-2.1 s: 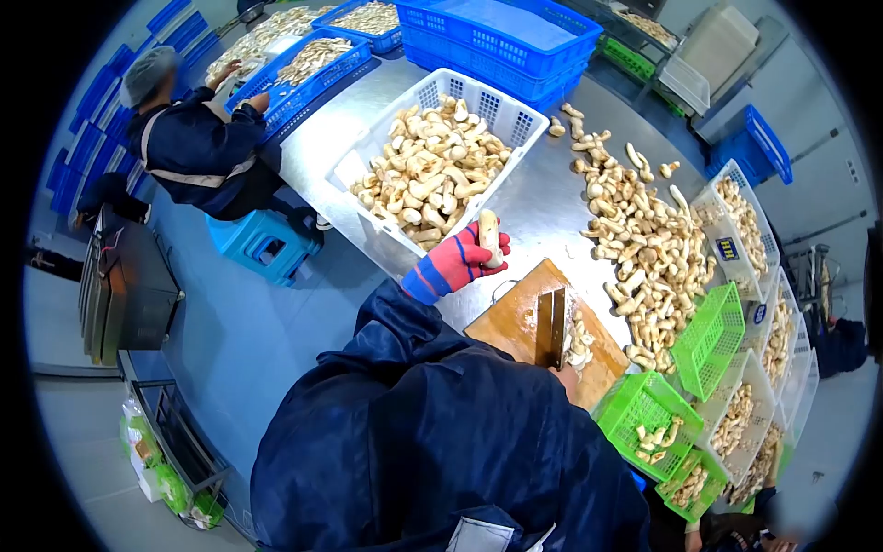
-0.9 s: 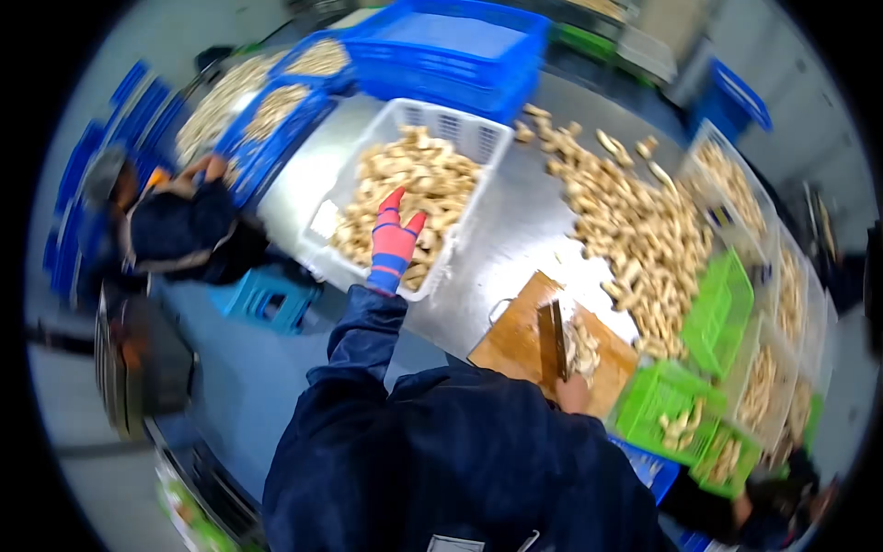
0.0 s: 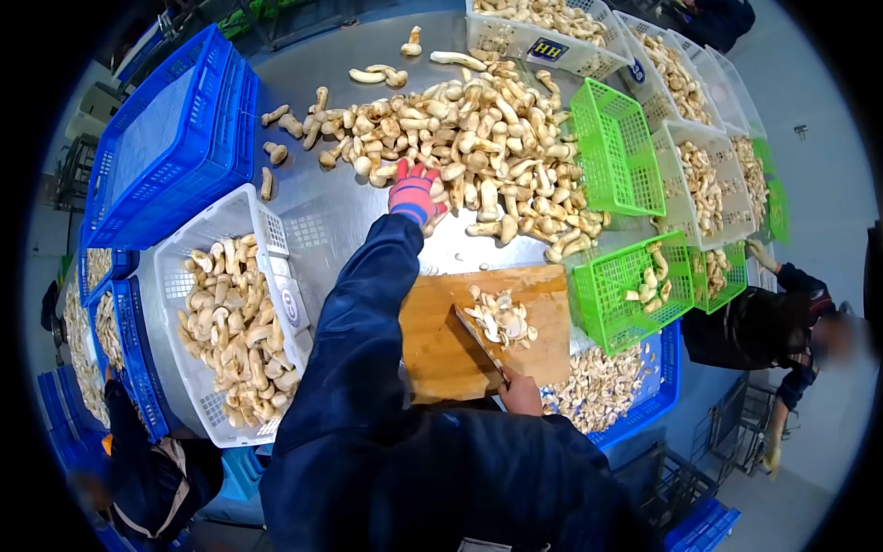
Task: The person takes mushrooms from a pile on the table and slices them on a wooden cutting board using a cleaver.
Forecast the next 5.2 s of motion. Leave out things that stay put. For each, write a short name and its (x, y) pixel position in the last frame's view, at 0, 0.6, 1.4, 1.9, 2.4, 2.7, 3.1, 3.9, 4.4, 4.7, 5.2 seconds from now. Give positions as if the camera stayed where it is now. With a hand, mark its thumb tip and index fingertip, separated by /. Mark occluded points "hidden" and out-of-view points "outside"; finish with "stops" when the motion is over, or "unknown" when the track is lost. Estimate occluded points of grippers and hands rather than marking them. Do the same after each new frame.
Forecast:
steel cleaver: (479, 341) (480, 342) (483, 350) (479, 347) (487, 334) (485, 335) (481, 338) (475, 340) (473, 343) (476, 338) (460, 333)
curved cream mushroom: hidden hidden hidden hidden (429, 332) (449, 351) (448, 347) (441, 367) (446, 374) (433, 361) (394, 387)
small brown-capped mushroom: hidden (354, 220) (374, 278) stops
left hand: (440, 208)/(436, 171) (410, 245)/(408, 208) (521, 243)/(532, 228) (441, 207)/(447, 203) (432, 345)/(421, 335) (454, 375)/(433, 348) (449, 370)/(440, 346) (445, 387)/(444, 352) (450, 385)/(448, 365) (434, 378)/(423, 358) (406, 403)/(398, 387)
right hand: (502, 385)/(504, 370) (503, 384)/(504, 371) (502, 388)/(503, 384) (504, 387)/(506, 385) (510, 375)/(513, 371) (510, 378)/(509, 371) (505, 381)/(506, 374) (502, 381)/(502, 372) (499, 381)/(503, 376) (502, 375)/(506, 365) (484, 362)/(486, 349)

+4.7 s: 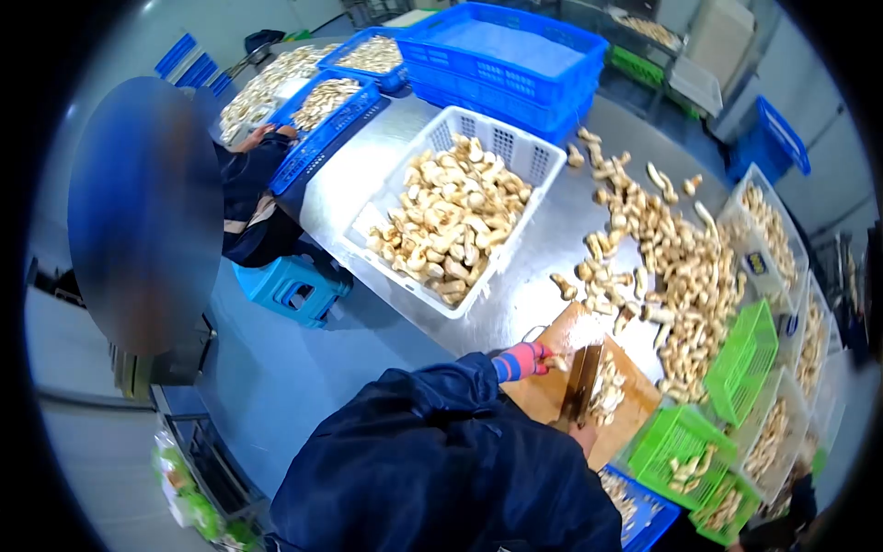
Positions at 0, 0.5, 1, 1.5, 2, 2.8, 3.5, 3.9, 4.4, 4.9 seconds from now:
steel cleaver: (585, 382) (581, 368) (590, 365) (585, 382) (580, 381) (571, 376) (567, 385) (567, 401) (574, 373) (561, 393)
curved cream mushroom: (557, 363) (528, 347) (496, 334) (500, 337) (545, 349) (555, 361) (550, 353) (555, 361) stops
left hand: (546, 372)/(551, 356) (523, 364)/(524, 352) (502, 345)/(500, 337) (510, 362)/(503, 344) (546, 373)/(540, 356) (550, 378)/(542, 351) (549, 372)/(546, 359) (549, 351)/(555, 359) (551, 374)/(547, 359) (547, 368)/(550, 360)
right hand: (574, 422)/(579, 419) (573, 402)/(580, 397) (570, 394)/(577, 389) (576, 419)/(582, 415) (573, 423)/(578, 422) (563, 417)/(563, 419) (563, 434)/(567, 434) (566, 450)/(570, 450) (568, 415)/(569, 416) (554, 441)/(558, 439)

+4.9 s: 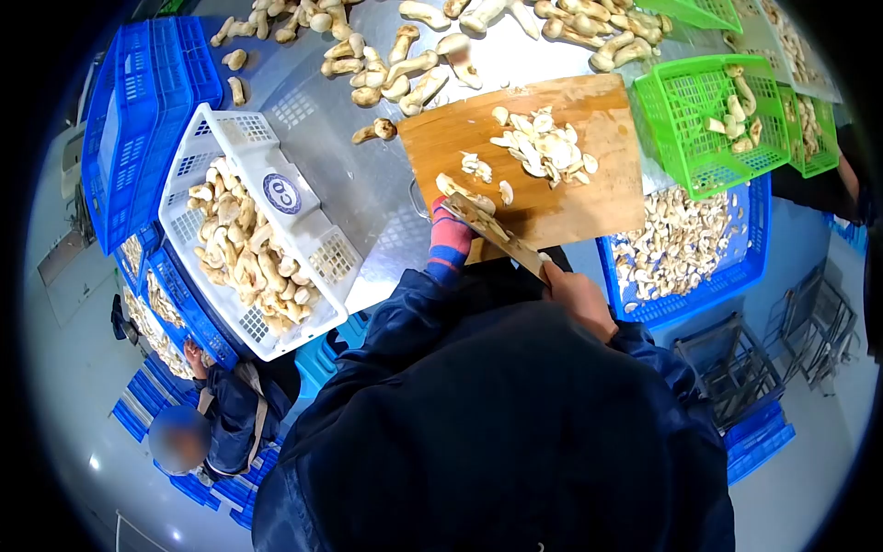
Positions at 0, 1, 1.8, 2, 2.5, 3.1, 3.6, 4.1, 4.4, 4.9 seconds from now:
steel cleaver: (497, 233) (485, 190) (500, 167) (499, 175) (504, 165) (490, 178) (487, 174) (512, 225) (507, 212) (518, 163)
curved cream mushroom: (464, 195) (453, 195) (212, 259) hidden hidden hidden hidden hidden hidden hidden
slender cream mushroom: hidden hidden hidden hidden (343, 59) (458, 179) (483, 185) stops
left hand: (466, 207)/(460, 195) (458, 222)/(441, 196) (229, 247)/(212, 250) (242, 187)/(228, 182) (366, 81)/(356, 62) (458, 197)/(448, 188) (500, 205)/(479, 192) (487, 195)/(487, 190) (490, 195)/(478, 184) (491, 192)/(473, 180)
right hand: (547, 289)/(552, 278) (538, 235)/(543, 233) (543, 218)/(548, 208) (542, 222)/(548, 216) (543, 220)/(546, 217) (529, 232)/(533, 231) (534, 227)/(536, 225) (561, 287)/(564, 276) (553, 268)/(556, 262) (556, 216)/(557, 213)

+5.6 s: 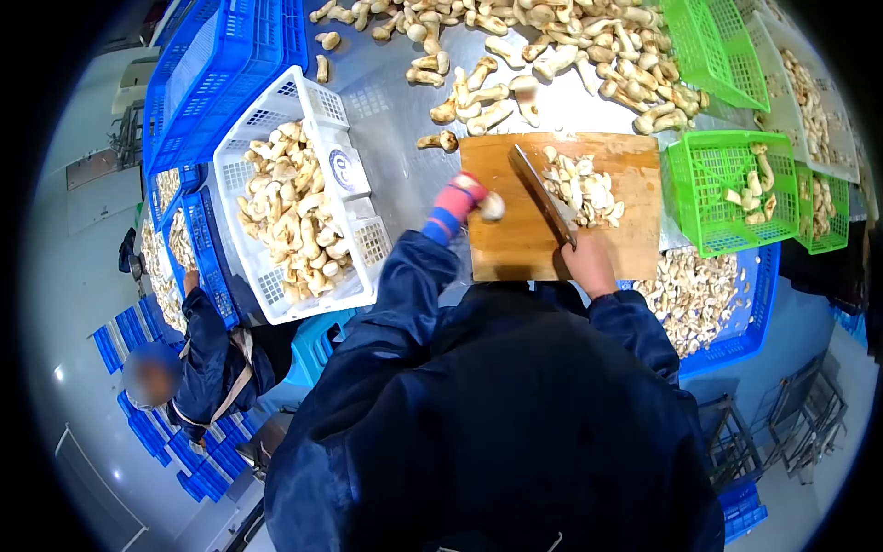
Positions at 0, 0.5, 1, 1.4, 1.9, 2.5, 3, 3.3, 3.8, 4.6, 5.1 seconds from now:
steel cleaver: (544, 192) (545, 195) (535, 201) (535, 202) (534, 207) (549, 233) (544, 228) (550, 233) (551, 193) (537, 203) (547, 205)
slender cream mushroom: (480, 196) (434, 162) (493, 243) (470, 199) (512, 242) (516, 238) (517, 238) (518, 238) (509, 243) hidden hidden
small brown-capped mushroom: (439, 141) (445, 146) (487, 196) (485, 192) (519, 209) (518, 207) (519, 208) (519, 208) (517, 211) (521, 205) hidden
left hand: (481, 192)/(480, 185) (446, 147)/(442, 141) (500, 228)/(492, 213) (476, 205)/(474, 184) (528, 228)/(511, 214) (528, 226)/(509, 214) (533, 226)/(510, 214) (534, 227)/(510, 212) (523, 227)/(504, 216) (504, 208)/(505, 201) (410, 165)/(398, 146)
right hand: (569, 242)/(570, 240) (567, 248)/(570, 242) (556, 259)/(557, 257) (557, 258)/(559, 254) (557, 262)/(558, 259) (583, 285)/(583, 281) (575, 280)/(575, 275) (580, 288)/(578, 280) (571, 248)/(577, 249) (568, 257)/(573, 257) (569, 257)/(575, 257)

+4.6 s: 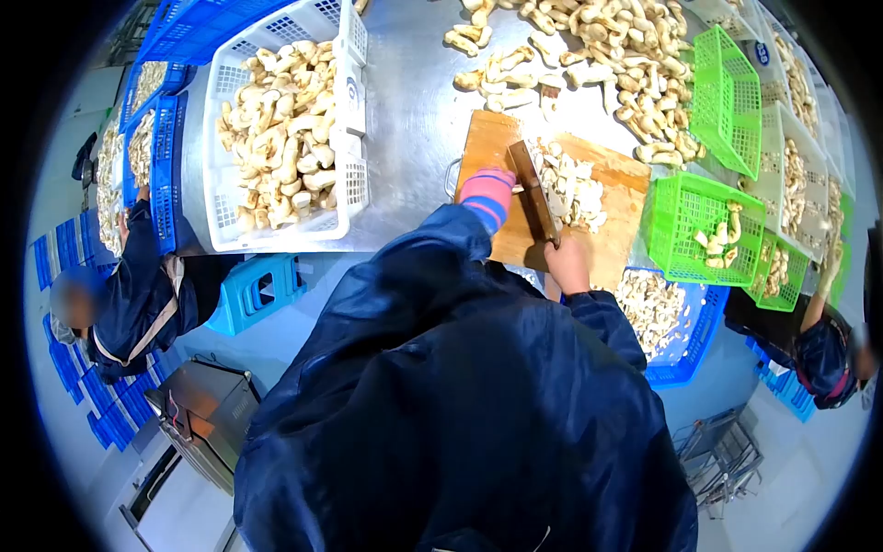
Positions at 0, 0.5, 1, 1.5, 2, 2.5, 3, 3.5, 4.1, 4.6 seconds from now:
steel cleaver: (534, 189) (541, 195) (548, 194) (524, 185) (525, 194) (509, 196) (508, 197) (494, 214) (541, 178) (540, 189)
stout cream mushroom: hidden hidden (523, 120) (501, 185) (492, 189) (485, 189) (481, 190) (473, 189) (476, 189) (454, 74)
left hand: (502, 185)/(503, 179) (437, 112)/(431, 90) (519, 115)/(525, 108) (489, 197)/(482, 194) (492, 196)/(476, 184) (481, 195)/(471, 184) (484, 196)/(474, 187) (475, 192)/(473, 183) (471, 195)/(470, 181) (467, 84)/(456, 70)
right hand: (551, 246)/(554, 248) (550, 247)/(554, 250) (553, 248)/(555, 251) (533, 242)/(537, 243) (535, 250)/(537, 250) (526, 255)/(526, 253) (527, 255)/(528, 255) (522, 274)/(525, 268) (544, 234)/(544, 232) (547, 245)/(549, 236)

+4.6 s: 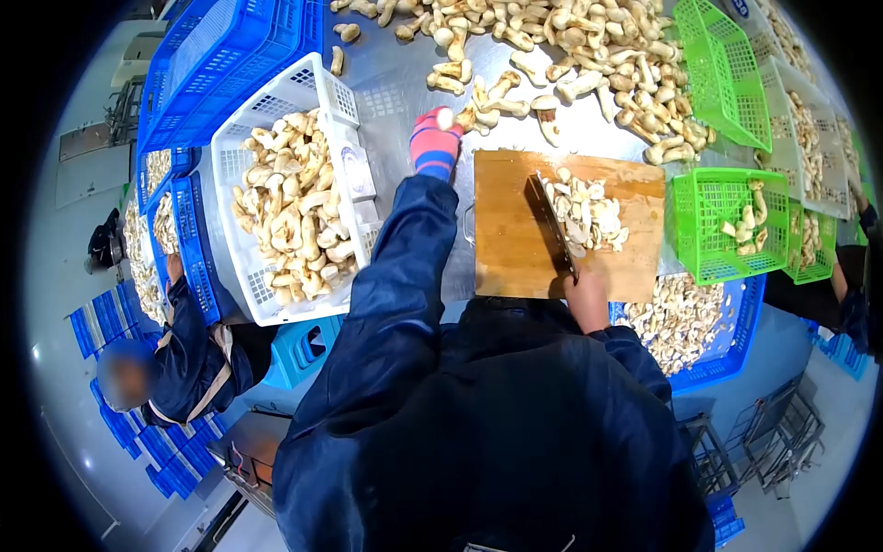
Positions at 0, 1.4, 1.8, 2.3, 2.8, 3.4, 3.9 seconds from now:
steel cleaver: (555, 221) (531, 250) (525, 227) (561, 217) (561, 218) (563, 216) (535, 217)
stout cream mushroom: (444, 120) hidden hidden (480, 236) hidden hidden hidden
short tan mushroom: (466, 119) (513, 226) (511, 223) (500, 220) hidden hidden hidden
long cream mushroom: (508, 106) (508, 106) (508, 106) (508, 106) (508, 106) (520, 220) (520, 231)
left hand: (460, 128)/(446, 115) (510, 237)/(501, 223) (519, 235)/(511, 225) (490, 225)/(478, 220) (450, 131)/(415, 111) (510, 238)/(504, 205) (512, 254)/(507, 224)
right hand: (571, 277)/(572, 267) (565, 307)/(567, 303) (557, 281)/(559, 280) (576, 274)/(575, 262) (575, 274)/(576, 262) (578, 274)/(577, 265) (560, 274)/(564, 273)

